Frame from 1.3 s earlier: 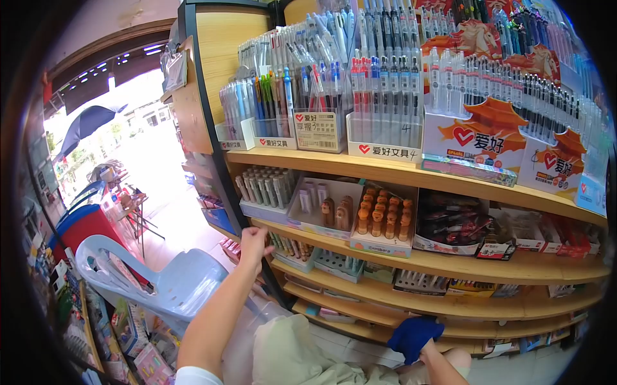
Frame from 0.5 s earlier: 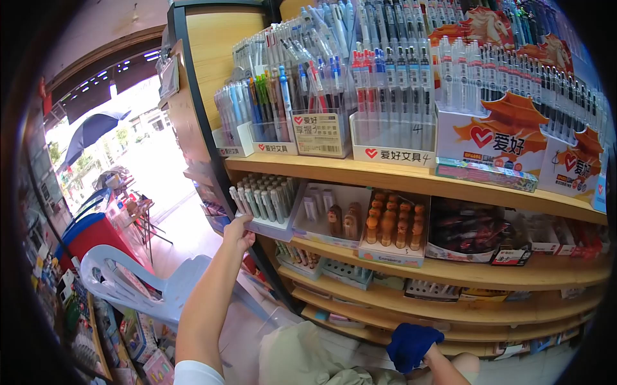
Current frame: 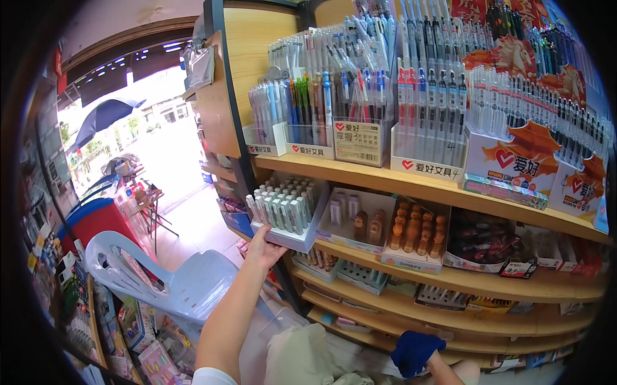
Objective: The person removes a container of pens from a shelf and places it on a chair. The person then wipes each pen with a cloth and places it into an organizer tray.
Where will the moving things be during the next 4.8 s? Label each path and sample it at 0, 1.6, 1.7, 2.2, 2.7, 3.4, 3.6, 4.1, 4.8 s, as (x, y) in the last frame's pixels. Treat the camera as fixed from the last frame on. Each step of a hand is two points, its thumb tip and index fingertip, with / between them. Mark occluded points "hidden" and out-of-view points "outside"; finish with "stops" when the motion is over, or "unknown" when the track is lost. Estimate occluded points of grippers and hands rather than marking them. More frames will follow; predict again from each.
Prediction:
blue cloth: (415, 352) (325, 336) (315, 347) (326, 356) (323, 341) (361, 319) (389, 329) (374, 348) (354, 338)
white display box of pens: (287, 213) (282, 334) (279, 334) (287, 337) (284, 329) (310, 329) (296, 329) (325, 334) (303, 332)
left hand: (270, 225)/(276, 223) (280, 364)/(276, 352) (276, 359)/(273, 348) (276, 363)/(274, 349) (291, 360)/(281, 347) (293, 362)/(285, 350) (283, 360)/(277, 349) (305, 361)/(297, 349) (290, 362)/(292, 353)
right hand: (402, 352)/(402, 348) (311, 358)/(310, 346) (305, 366)/(300, 353) (319, 384)/(307, 360) (309, 371)/(302, 355) (351, 311)/(348, 303) (385, 306)/(380, 306) (354, 335)/(348, 336) (327, 332)/(324, 333)

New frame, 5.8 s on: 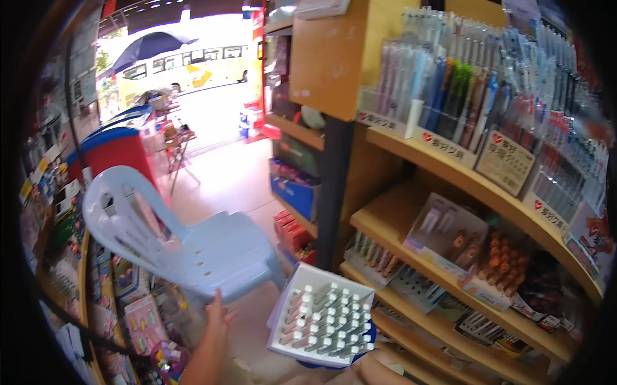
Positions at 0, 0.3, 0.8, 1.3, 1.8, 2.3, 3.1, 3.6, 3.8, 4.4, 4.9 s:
blue cloth: (369, 336) (375, 337) (363, 353) (350, 370) (355, 338) (318, 329) (344, 354) (329, 357) (341, 359) (368, 341) (352, 356)
white display box of pens: (323, 317) (330, 318) (355, 326) (355, 321) (311, 316) (269, 320) (245, 314) (244, 306) (243, 304) (213, 332) (188, 367)
light blue plastic chair: (189, 255) (189, 251) (180, 261) (181, 267) (204, 280) (212, 288) stops
clear plastic tub: (293, 320) (293, 320) (293, 320) (293, 320) hidden hidden (330, 349) (334, 336) (330, 350) (343, 331) (318, 310)
left hand: (217, 292)/(215, 298) (207, 287)/(211, 290) (209, 293)/(211, 305) (229, 314)/(224, 320) (216, 347)/(221, 352) (215, 362)/(195, 351) (223, 343)/(214, 331) (227, 341)/(219, 331) (224, 342)/(220, 334) (222, 350)/(220, 343) (264, 366)/(271, 365)
right hand: (324, 327)/(321, 326) (328, 321)/(325, 321) (350, 325)/(346, 325) (354, 329)/(351, 329) (315, 321)/(312, 321) (302, 325)/(302, 324) (337, 356)/(339, 352) (319, 358)/(317, 351) (337, 358)/(343, 351) (369, 347)/(368, 338) (330, 374)/(317, 334)

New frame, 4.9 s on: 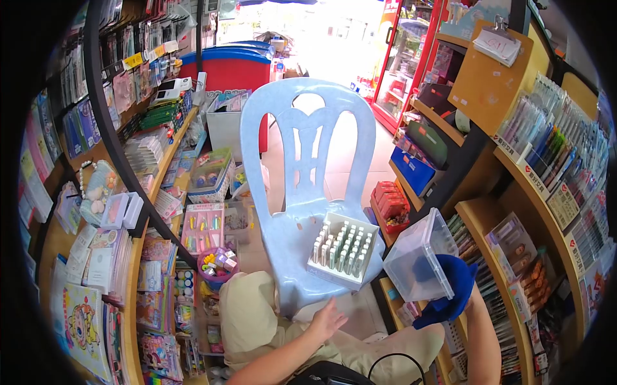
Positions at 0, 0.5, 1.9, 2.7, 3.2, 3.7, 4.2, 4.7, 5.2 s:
blue cloth: (449, 288) (424, 246) (348, 252) (395, 304) (388, 301) (394, 296) (402, 310) (409, 316) (408, 320)
white display box of pens: (343, 250) (343, 250) (337, 289) (338, 272) stops
light blue plastic chair: (308, 214) (314, 227) (325, 225) stops
clear plastic tub: (420, 257) (403, 213) (332, 222) (343, 216) stops
pale pink pen with white cap: hidden hidden hidden (317, 292) (319, 292) (333, 281) (403, 288) (408, 288) (412, 320)
left hand: (332, 298)/(331, 301) (319, 307)/(321, 307) (312, 255)/(307, 253) (303, 267)/(302, 258) (321, 297)/(314, 292) (331, 276)/(326, 271) (405, 294)/(405, 288) (406, 277)/(409, 276) (412, 314)/(412, 305)
right hand: (430, 298)/(427, 267) (419, 222)/(411, 225) (335, 245)/(330, 248) (415, 290)/(403, 287) (406, 287)/(385, 284) (400, 284)/(385, 277) (406, 291)/(400, 289) (415, 304)/(407, 301) (413, 301)/(403, 303)

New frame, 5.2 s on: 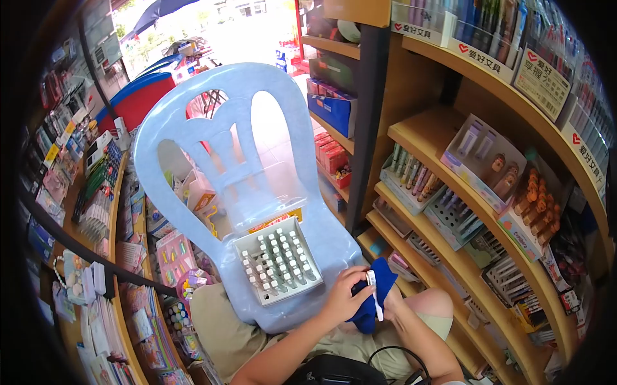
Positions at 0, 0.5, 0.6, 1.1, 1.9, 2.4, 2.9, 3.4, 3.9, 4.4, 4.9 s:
blue cloth: (374, 294) (358, 290) (354, 296) (365, 287) (357, 278) (349, 285) (349, 311) (348, 313) (346, 313) (345, 302) (349, 296)
pale pink pen with white cap: (375, 295) (346, 267) (346, 263) (275, 185) hidden hidden hidden hidden hidden hidden hidden
pale pink pen with white cap: hidden hidden hidden hidden (262, 286) (263, 289) (345, 283) (344, 286) (340, 295) (333, 300) (330, 303)
left hand: (372, 288)/(369, 277) (347, 269)/(345, 262) (345, 262)/(345, 257) (277, 191)/(273, 187) (270, 285)/(265, 276) (266, 289)/(259, 280) (340, 276)/(340, 269) (325, 265)/(337, 263) (323, 281)/(334, 275) (325, 303)/(336, 292) (315, 307)/(325, 297)
right hand: (373, 268)/(362, 274) (355, 284)/(350, 284) (355, 289)/(351, 289) (383, 260)/(365, 266) (388, 254)/(357, 258) (373, 259)/(340, 267) (352, 295)/(343, 290) (352, 305)/(344, 298) (349, 310)/(341, 300) (346, 312)/(341, 306) (345, 313)/(342, 307)

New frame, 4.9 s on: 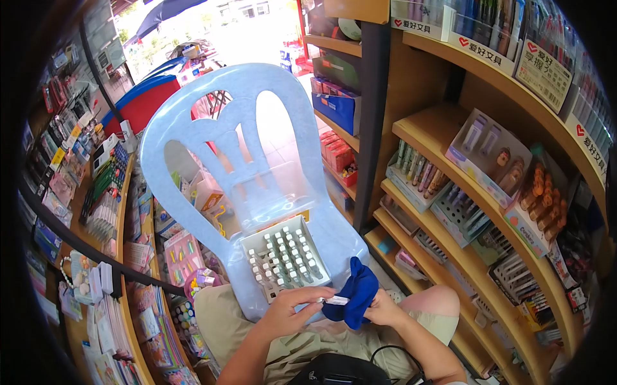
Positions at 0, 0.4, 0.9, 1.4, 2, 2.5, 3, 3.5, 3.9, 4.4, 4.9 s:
blue cloth: (355, 294) (354, 292) (354, 294) (350, 301) (354, 311) (355, 312) (355, 310) (358, 305) (357, 311) stops
pale pink pen with white cap: (335, 300) (334, 301) (331, 304) (333, 305) (346, 294) (347, 295) (348, 294) (346, 302) (346, 292) (353, 282) (356, 287)
left hand: (320, 305)/(330, 295) (320, 303)/(330, 297) (320, 303)/(332, 297) (320, 304)/(332, 300) (335, 288)/(348, 282) (338, 286)/(352, 288) (338, 287)/(351, 285) (340, 298)/(352, 296) (338, 285)/(349, 283) (342, 273)/(348, 266) (347, 283)/(352, 270)
right hand: (351, 310)/(348, 304) (351, 311)/(346, 303) (349, 311)/(345, 303) (349, 311)/(347, 308) (356, 302)/(348, 299) (358, 303)/(347, 297) (358, 303)/(352, 300) (359, 305)/(359, 310) (358, 299)/(351, 299) (363, 284)/(349, 288) (365, 288)/(347, 287)

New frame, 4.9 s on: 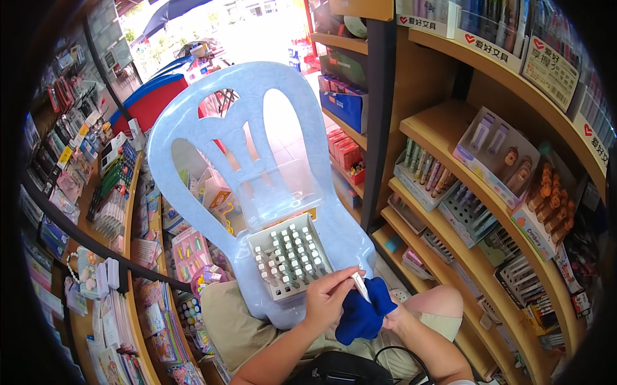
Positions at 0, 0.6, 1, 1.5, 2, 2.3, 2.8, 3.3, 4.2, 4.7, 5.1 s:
blue cloth: (363, 312) (366, 315) (366, 316) (366, 316) (366, 316) (367, 317) (365, 317) (366, 316) (367, 298) stops
pale pink pen with white cap: (361, 286) (362, 296) (363, 296) (364, 297) (363, 298) (365, 299) (362, 299) (364, 300) (354, 283) stops
left hand: (351, 281)/(357, 269) (350, 288)/(357, 280) (351, 288)/(359, 282) (352, 290)/(360, 283) (351, 290)/(359, 285) (352, 290)/(360, 286) (344, 291)/(355, 288) (348, 293)/(359, 288) (356, 289)/(353, 275) (351, 286)/(348, 275) (351, 287)/(348, 277)
right hand: (370, 287)/(352, 286) (369, 295)/(353, 292) (370, 293)/(351, 292) (371, 293)/(352, 291) (372, 295)/(354, 292) (374, 294)/(355, 292) (368, 294)/(352, 293) (371, 295)/(355, 293) (361, 297)/(359, 295) stops

